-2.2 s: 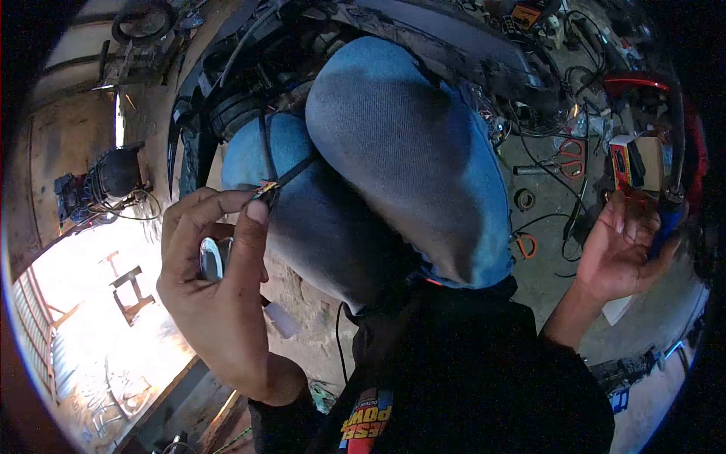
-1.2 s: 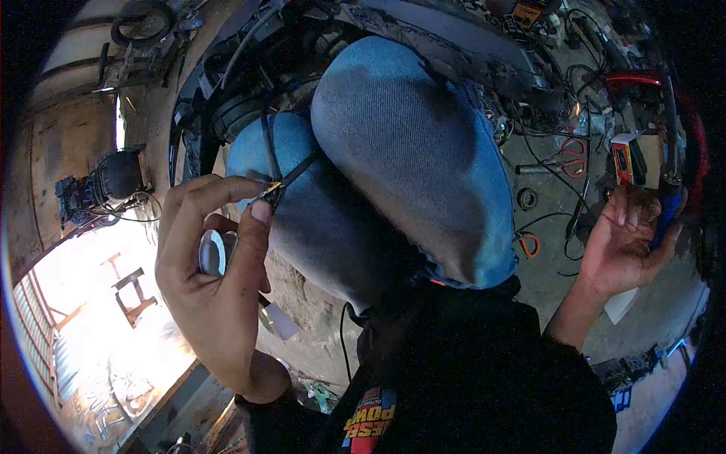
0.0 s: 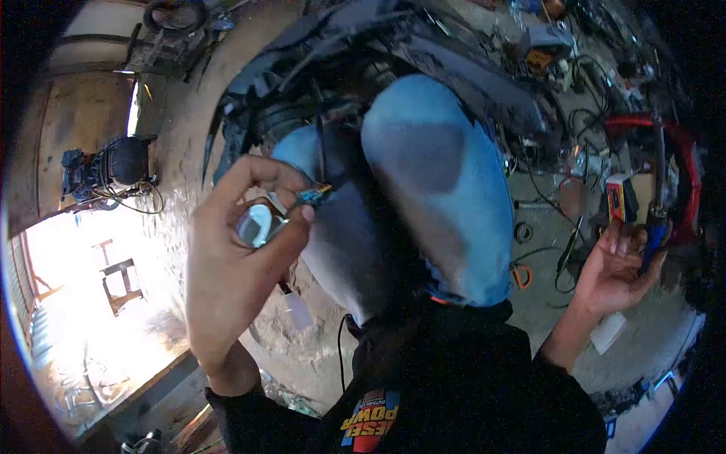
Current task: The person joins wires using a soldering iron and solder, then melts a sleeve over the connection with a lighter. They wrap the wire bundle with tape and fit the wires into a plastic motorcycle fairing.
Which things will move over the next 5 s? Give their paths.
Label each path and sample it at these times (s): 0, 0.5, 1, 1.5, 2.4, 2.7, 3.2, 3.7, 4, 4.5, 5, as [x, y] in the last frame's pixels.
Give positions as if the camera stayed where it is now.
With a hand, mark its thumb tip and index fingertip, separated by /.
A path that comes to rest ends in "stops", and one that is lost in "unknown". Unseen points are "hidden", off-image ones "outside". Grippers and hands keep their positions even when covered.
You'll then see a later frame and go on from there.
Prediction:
blue-handled soldering iron: [658, 216] [644, 244] [603, 250] [589, 242] [504, 259] [503, 256] [501, 256] [507, 253] [515, 255] [515, 252] [502, 245]
spool of solder wire: [260, 225] [294, 268] [239, 275] [252, 257] [299, 257] [299, 254] [305, 251] [304, 251] [301, 250] [310, 249] [312, 249]
wire harness with white connector: [319, 192] [334, 201] [347, 201] stops
left hand: [305, 216]/[297, 193] [329, 242]/[304, 224] [248, 249]/[259, 252] [274, 249]/[281, 242] [328, 236]/[302, 217] [333, 228]/[304, 212] [337, 227]/[311, 212] [338, 227]/[310, 211] [335, 229]/[310, 214] [342, 227]/[318, 214] [337, 229]/[319, 223]
right hand: [660, 259]/[654, 234] [652, 296]/[652, 254] [632, 307]/[629, 263] [625, 294]/[622, 250] [559, 311]/[545, 267] [551, 306]/[545, 255] [552, 301]/[541, 254] [571, 289]/[559, 242] [567, 295]/[555, 242] [576, 283]/[560, 236] [568, 280]/[544, 226]

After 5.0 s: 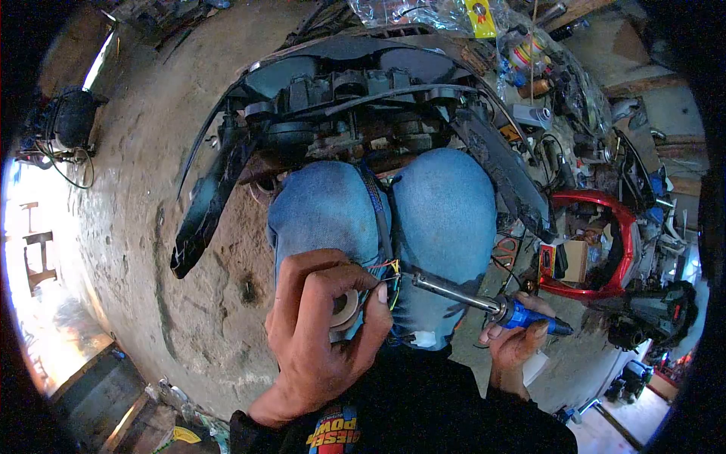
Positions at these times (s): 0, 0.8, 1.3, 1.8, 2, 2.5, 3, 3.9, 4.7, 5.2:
blue-handled soldering iron: [488, 306] [487, 308] [487, 310] [487, 309] [489, 310] [487, 309] [487, 311] [487, 310] [505, 309] [499, 303]
spool of solder wire: [345, 310] [346, 309] [350, 309] [354, 308] [354, 307] [354, 305] [351, 303] [350, 301] [334, 354] [361, 327]
left hand: [372, 291]/[361, 285] [378, 289]/[366, 278] [379, 291]/[369, 276] [381, 290]/[374, 274] [378, 289]/[375, 275] [377, 290]/[379, 273] [379, 291]/[381, 275] [377, 294]/[383, 273] [373, 334]/[350, 331] [399, 301]/[374, 294]
right hand: [541, 334]/[522, 293] [542, 330]/[524, 295] [537, 331]/[523, 299] [537, 331]/[524, 298] [539, 332]/[525, 298] [541, 333]/[525, 297] [538, 333]/[526, 298] [541, 337]/[522, 298] [555, 329]/[535, 295] [545, 334]/[532, 300]

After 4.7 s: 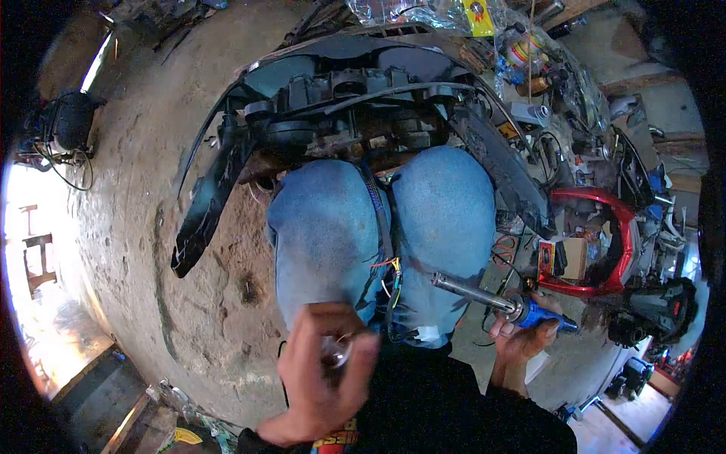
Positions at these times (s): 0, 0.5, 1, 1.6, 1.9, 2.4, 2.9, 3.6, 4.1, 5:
blue-handled soldering iron: [505, 305] [498, 300] [485, 304] [485, 304] [486, 305] [485, 309] [484, 310] [483, 312] [483, 312] [522, 299]
spool of solder wire: [335, 352] [362, 324] [335, 315] [334, 318] [333, 325] stops
left hand: [373, 331]/[350, 328] [399, 298]/[374, 291] [380, 292]/[363, 286] [381, 290]/[361, 292] [380, 296]/[357, 293] [377, 299]/[355, 298] [377, 300]/[358, 301] [379, 301]/[360, 302] [379, 302]/[360, 301] [379, 299]/[358, 294]
right hand: [555, 325]/[535, 291] [545, 330]/[532, 296] [538, 338]/[517, 299] [533, 336]/[519, 301] [536, 338]/[517, 306] [536, 345]/[516, 308] [516, 338]/[518, 309] [513, 343]/[518, 314] [506, 341]/[514, 312] [566, 331]/[559, 291]

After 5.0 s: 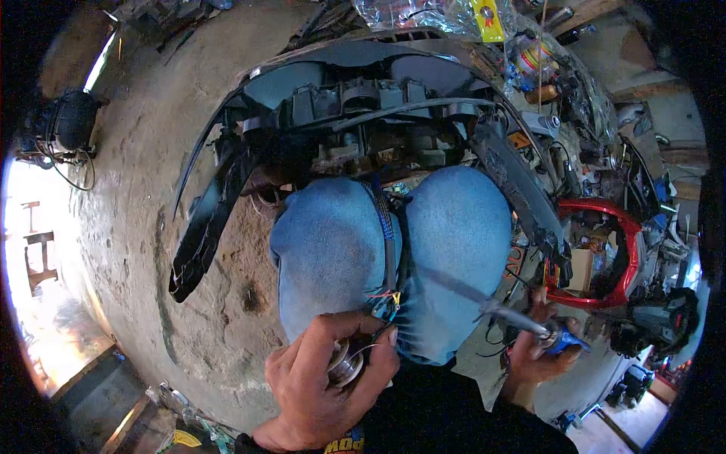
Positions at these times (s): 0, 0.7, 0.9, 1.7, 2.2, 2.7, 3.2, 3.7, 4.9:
blue-handled soldering iron: [533, 328] [600, 308] [566, 306] [498, 292] [484, 292] [501, 298] hidden hidden hidden
spool of solder wire: [345, 363] [338, 355] [361, 357] [334, 354] [360, 349] [326, 364] [329, 386] [372, 369] [413, 347]
wire harness with white connector: [394, 297] [396, 301] [413, 301] [375, 303] [397, 300] [403, 303] [403, 303] [404, 304] [436, 298]
left hand: [389, 333]/[368, 329] [390, 325]/[358, 318] [402, 315]/[381, 310] [368, 311]/[336, 288] [396, 311]/[378, 315] [367, 334]/[340, 337] [360, 367]/[348, 363] [401, 356]/[394, 340] [441, 345]/[431, 335]
right hand: [573, 357]/[568, 317] [606, 317]/[602, 320] [568, 315]/[561, 318] [505, 300]/[495, 296] [489, 301]/[479, 297] [588, 313]/[573, 307] [416, 364]/[432, 340] [411, 339]/[427, 326] [442, 324]/[460, 316]

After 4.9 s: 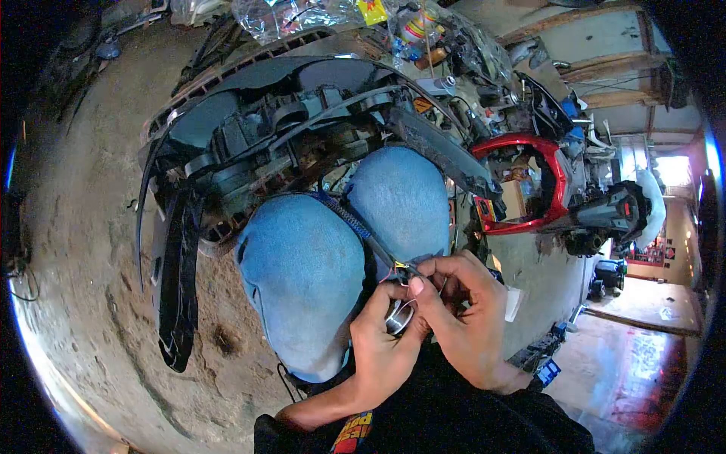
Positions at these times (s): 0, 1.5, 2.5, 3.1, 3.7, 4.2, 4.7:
wire harness with white connector: [400, 268] [396, 268] [391, 273] [387, 274] [391, 273] [393, 273] [391, 281]
left hand: [421, 305]/[409, 300] [428, 305]/[413, 296] [429, 303]/[412, 294] [432, 303]/[408, 272] [428, 304]/[415, 296] [432, 299]/[418, 288] [292, 390]/[278, 363]
right hand: [417, 285]/[428, 273] [415, 281]/[423, 267] [413, 282]/[418, 262] [409, 283]/[412, 264] [417, 287]/[423, 270] [418, 288]/[423, 271] [428, 315]/[445, 273]

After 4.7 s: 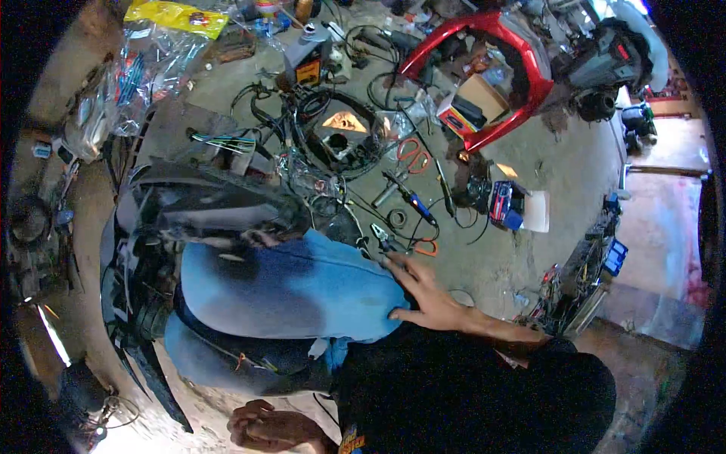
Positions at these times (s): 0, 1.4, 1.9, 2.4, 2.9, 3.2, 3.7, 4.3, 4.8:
spool of solder wire: hidden [304, 411] [271, 421] [250, 418] [261, 418] stops
wire harness with white connector: [243, 360] [243, 360] [230, 365] [228, 359] stops
orange and green lighter: hidden hidden [342, 359] [283, 369] [299, 370] [282, 371] [271, 368] stops
left hand: [246, 432]/[246, 410] [301, 387]/[281, 378] [273, 408]/[279, 395] [255, 407]/[267, 397] [269, 407]/[278, 394] stops
right hand: [393, 310]/[393, 258] [394, 345]/[369, 346] [334, 369]/[310, 332] [280, 378]/[260, 345] [291, 376]/[268, 351] [277, 371]/[256, 352] [263, 371]/[259, 346] stops

